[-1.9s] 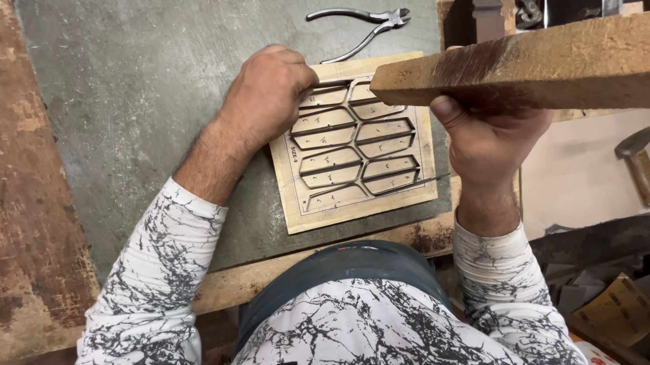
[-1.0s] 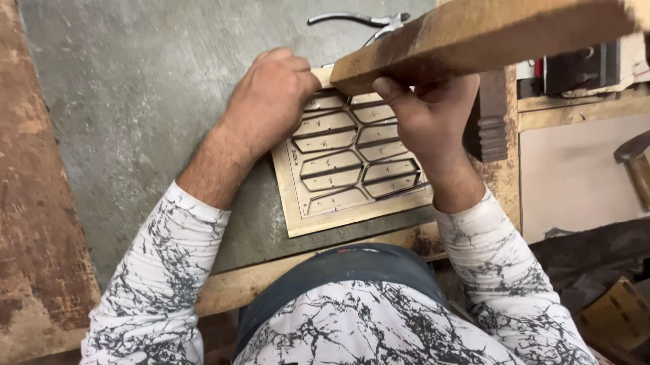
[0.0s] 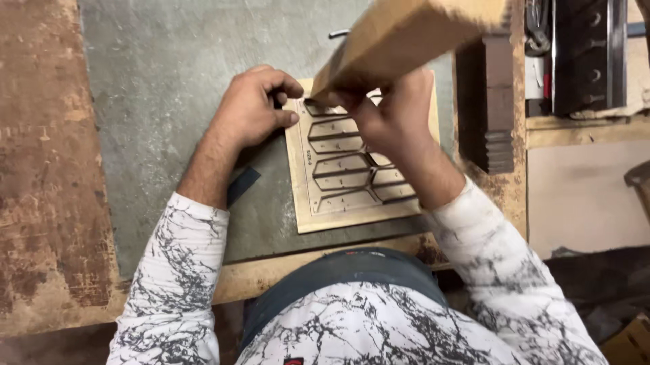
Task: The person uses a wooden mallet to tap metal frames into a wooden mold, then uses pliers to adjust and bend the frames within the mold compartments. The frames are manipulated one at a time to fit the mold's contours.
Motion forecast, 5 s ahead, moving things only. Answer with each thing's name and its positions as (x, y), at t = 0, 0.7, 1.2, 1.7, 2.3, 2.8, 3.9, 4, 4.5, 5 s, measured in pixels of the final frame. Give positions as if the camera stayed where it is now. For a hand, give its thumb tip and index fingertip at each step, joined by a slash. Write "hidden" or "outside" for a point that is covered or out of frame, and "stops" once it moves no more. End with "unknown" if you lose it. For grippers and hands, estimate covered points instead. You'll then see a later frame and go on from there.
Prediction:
wooden block mallet: (396, 43) (388, 54) (485, 37) (512, 17) (433, 34) (416, 49) (490, 133) (494, 132) (495, 125) (501, 131)
flat dark metal strip: (243, 185) (243, 185) (243, 185) (243, 185) (243, 185) (243, 185) (250, 190) (252, 188) (235, 181) (269, 178)
left hand: (297, 124)/(298, 97) (296, 122)/(296, 95) (292, 121)/(292, 93) (289, 116)/(286, 89) (294, 117)/(292, 89) (293, 119)/(292, 91) (241, 202)/(224, 197) (242, 205)/(225, 197) (224, 210)/(211, 184) (253, 190)/(246, 185)
right hand: (339, 90)/(347, 72) (333, 98)/(339, 75) (373, 78)/(385, 59) (416, 52)/(440, 33) (372, 64)/(391, 38) (347, 83)/(354, 65) (426, 151)/(444, 140) (427, 151)/(446, 137) (424, 148)/(437, 138) (428, 152)/(440, 148)

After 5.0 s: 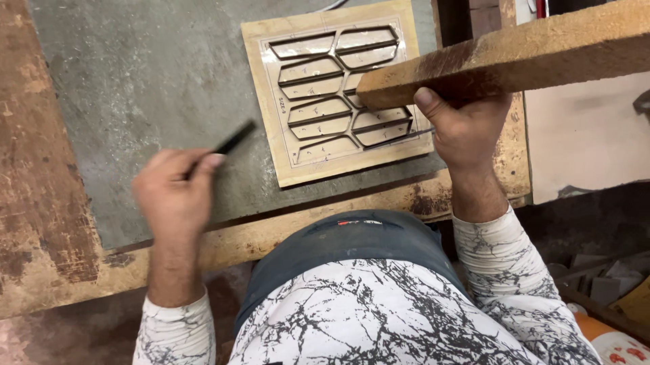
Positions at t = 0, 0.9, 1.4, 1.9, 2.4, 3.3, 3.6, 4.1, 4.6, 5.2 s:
wooden block mallet: (513, 58) (505, 127) (482, 169) (462, 162) (432, 132) (470, 153) (463, 127) (461, 163) (406, 126) (477, 141)
flat dark metal strip: (227, 144) (324, 146) (322, 148) (301, 147) (300, 153) (307, 143) stops
left hand: (216, 155)/(207, 150) (302, 156)/(302, 153) (300, 157)/(300, 155) (299, 170)/(292, 140) (298, 169)/(290, 146) (303, 168)/(284, 164) stops
right hand: (419, 93)/(434, 85) (425, 141)/(455, 107) (383, 159)/(430, 124) (363, 162)/(397, 128) (343, 152)/(352, 123) (366, 152)/(386, 121) (370, 139)/(382, 104) (348, 160)/(373, 128) (341, 150)/(341, 127) (361, 151)/(372, 120)

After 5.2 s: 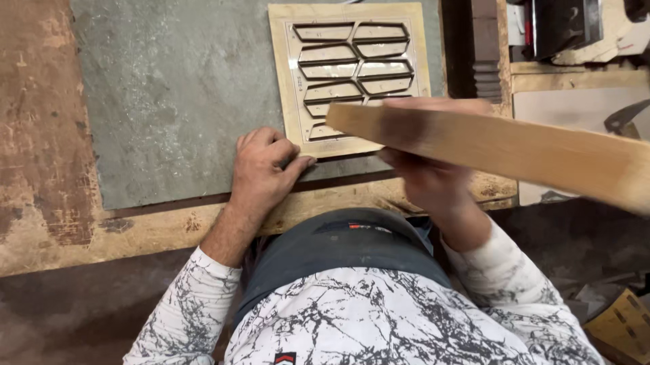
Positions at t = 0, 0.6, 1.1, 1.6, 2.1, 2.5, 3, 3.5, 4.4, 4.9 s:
wooden block mallet: (487, 145) (497, 140) (482, 98) (490, 131) (421, 74) (443, 57) (476, 132) (462, 155) (537, 75) (537, 75)
left hand: (309, 160)/(293, 156) (308, 160)/(295, 136) (308, 159)/(297, 138) (308, 160)/(296, 139) (306, 160)/(295, 138) (305, 160)/(293, 139) (305, 166)/(289, 140) (298, 173)/(289, 145) (320, 148)/(308, 125) (318, 158)/(316, 133)
right hand: (378, 147)/(393, 118) (385, 143)/(415, 109) (391, 123)/(406, 98) (382, 139)/(409, 113) (358, 119)/(362, 98) (372, 107)/(375, 88) (459, 160)/(482, 142) (450, 164)/(481, 154) (400, 283)/(377, 275) (427, 158)/(412, 143)

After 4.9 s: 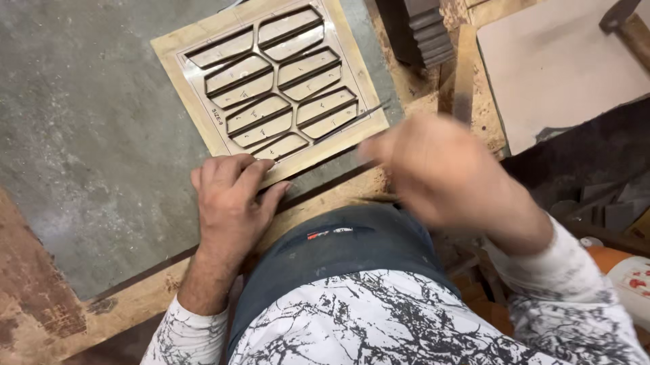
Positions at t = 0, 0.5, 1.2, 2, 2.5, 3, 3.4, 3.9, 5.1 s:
metal pliers: outside outside outside outside outside (326, 35) (376, 80) (295, 101) (171, 130)
wooden mold board with metal frames: (272, 86) (272, 86) (272, 86) (272, 86) (272, 86) (272, 86) (237, 95) (241, 93) (236, 96)
thin metal strip: (351, 122) (345, 136) (479, 67) (379, 76) (391, 68) stops
left hand: (284, 186)/(270, 165) (279, 190)/(266, 166) (273, 189)/(256, 169) (275, 194)/(260, 175) (281, 213)/(263, 186) (285, 206)/(259, 184) (255, 184)/(231, 161) (237, 166)/(217, 136) (230, 170)/(206, 144)
right hand: (396, 162)/(373, 152) (370, 128)/(378, 123) (482, 87)/(483, 92) (386, 91)/(396, 82) unknown

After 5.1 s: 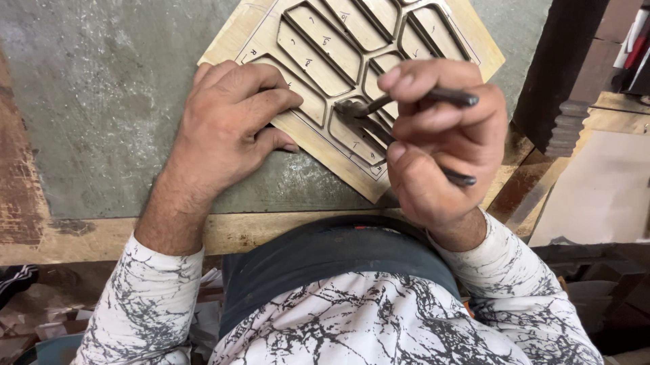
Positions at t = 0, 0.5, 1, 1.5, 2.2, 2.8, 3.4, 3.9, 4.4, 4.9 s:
metal pliers: (396, 120) (368, 115) (346, 124) (334, 152) (350, 116) (334, 136) (442, 165) (436, 160) (419, 162) (422, 163)
left hand: (297, 141)/(295, 101) (295, 143)/(294, 100) (297, 148)/(296, 100) (296, 147)/(293, 98) (297, 147)/(294, 97) (296, 146)/(293, 98) (289, 138)/(288, 91) (337, 180)/(319, 163) (338, 183)/(320, 168) (340, 187)/(322, 170)
right hand: (407, 141)/(433, 120) (390, 147)/(423, 127) (388, 149)/(420, 138) (371, 181)/(409, 174) (392, 155)/(433, 131) (377, 157)/(415, 181) (468, 174)/(517, 168) (454, 176)/(479, 161) (464, 175)/(480, 185) (452, 181)/(412, 182)

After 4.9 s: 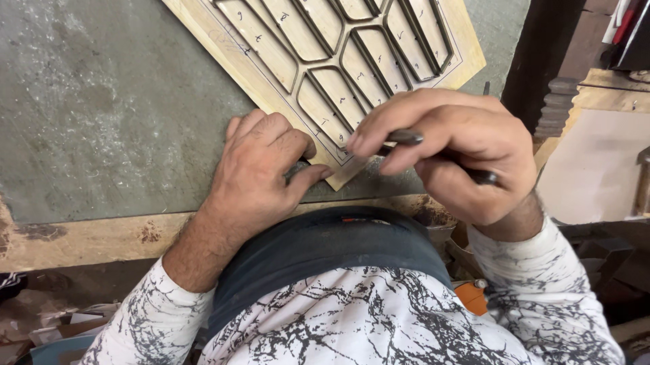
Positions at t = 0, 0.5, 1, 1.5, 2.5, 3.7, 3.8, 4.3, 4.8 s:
metal pliers: (411, 149) (368, 170) (336, 148) (469, 114) (414, 108) (439, 152) (434, 151) stops
left hand: (327, 176)/(307, 159) (331, 184)/(309, 152) (344, 178)/(318, 139) (332, 190)/(306, 155) (336, 192)/(311, 155) stops
right hand: (444, 163)/(402, 168) (398, 160)/(371, 179) (362, 145)/(346, 164) (488, 118)/(518, 98) (419, 94)/(453, 88) (443, 168)/(476, 166) (440, 175)/(474, 159) (441, 181)/(474, 144) (434, 172)/(473, 159)

